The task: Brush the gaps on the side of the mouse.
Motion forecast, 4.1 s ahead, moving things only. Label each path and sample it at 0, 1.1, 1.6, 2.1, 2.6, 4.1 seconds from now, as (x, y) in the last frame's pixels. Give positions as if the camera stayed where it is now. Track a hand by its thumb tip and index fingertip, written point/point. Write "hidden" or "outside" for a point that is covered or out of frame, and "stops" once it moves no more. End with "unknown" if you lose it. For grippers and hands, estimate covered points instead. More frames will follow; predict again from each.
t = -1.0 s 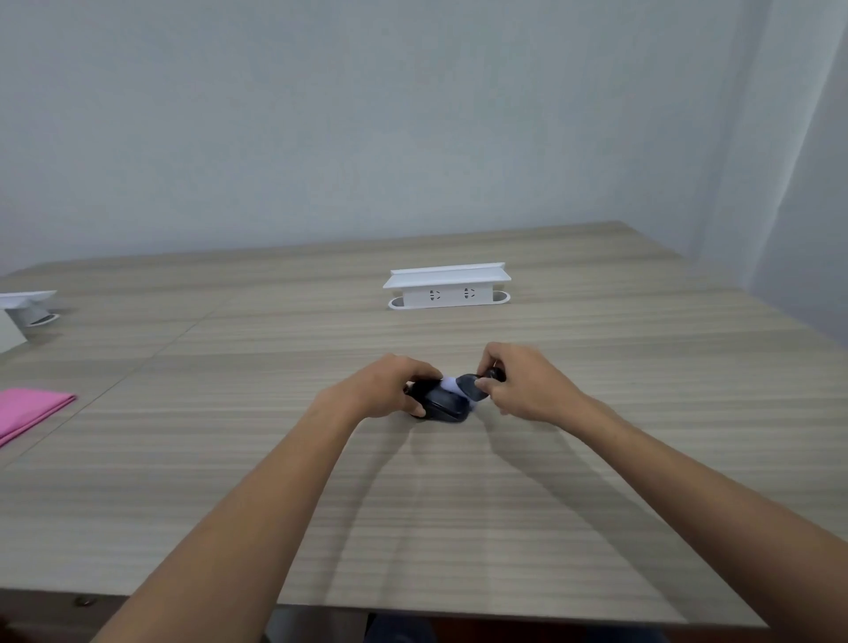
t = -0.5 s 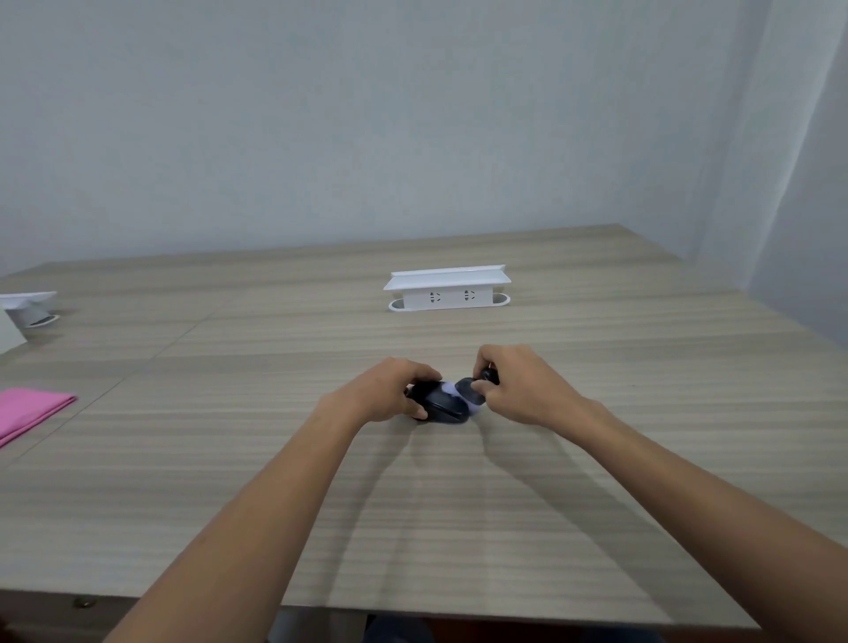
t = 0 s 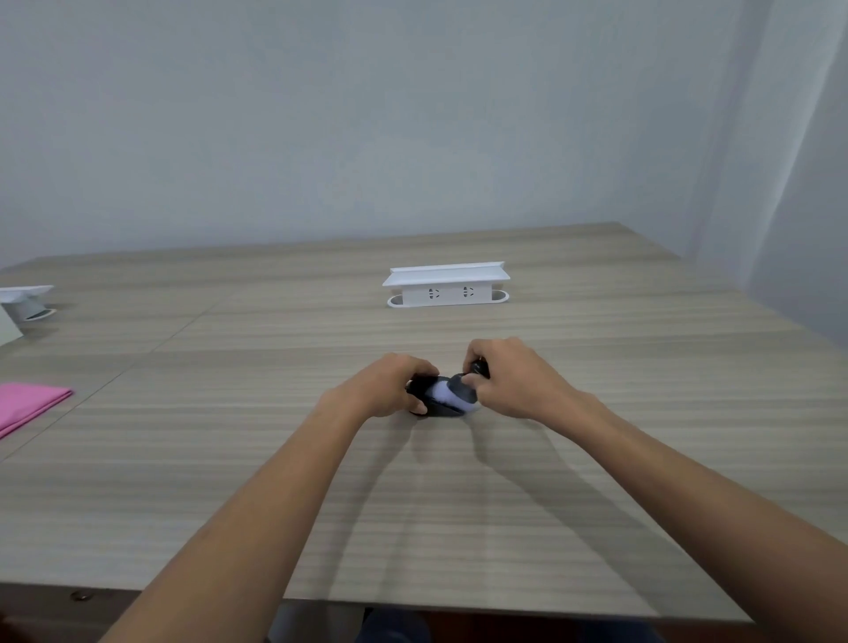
black computer mouse: (435, 396) (436, 406) (447, 418) (453, 423) (444, 415) (432, 408)
black-handled brush with white bristles: (464, 387) (478, 382) (488, 392) (487, 390) (474, 390) (484, 393)
left hand: (421, 408)/(435, 372) (403, 392)/(440, 373) (422, 428)/(455, 388) (450, 448)/(455, 402) (458, 437)/(437, 412) (446, 429)/(417, 413)
right hand: (469, 375)/(470, 373) (483, 368)/(484, 370) (502, 378)/(500, 383) (498, 371)/(500, 382) (483, 380)/(487, 384) (498, 387)/(495, 400)

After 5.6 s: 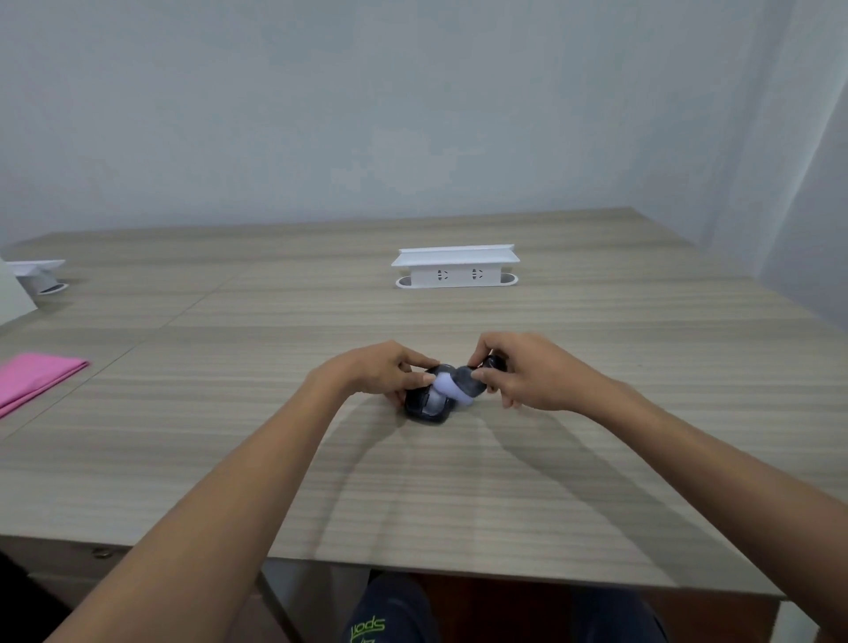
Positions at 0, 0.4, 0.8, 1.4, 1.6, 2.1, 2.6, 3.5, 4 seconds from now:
black computer mouse: (429, 398) (440, 401) (455, 404) (466, 401) (456, 391) (459, 388) (460, 357) (465, 345) (476, 354)
black-handled brush with white bristles: (469, 379) (482, 376) (478, 369) (490, 375) (484, 391) (498, 377) (513, 350) (545, 334) (574, 339)
left hand: (432, 374)/(441, 362) (422, 405)/(439, 373) (440, 413)/(456, 367) (453, 413)/(448, 383) (453, 409)/(444, 379) (457, 401)/(451, 372) (459, 368)/(447, 354) (472, 357)/(447, 347) (486, 365)/(458, 352)
right hand: (479, 368)/(479, 369) (492, 367)/(490, 368) (485, 360)/(485, 360) (497, 367)/(496, 369) (491, 378)/(490, 380) (507, 366)/(506, 367) (528, 342)/(522, 343) (562, 341)/(555, 333) (594, 353)/(586, 338)

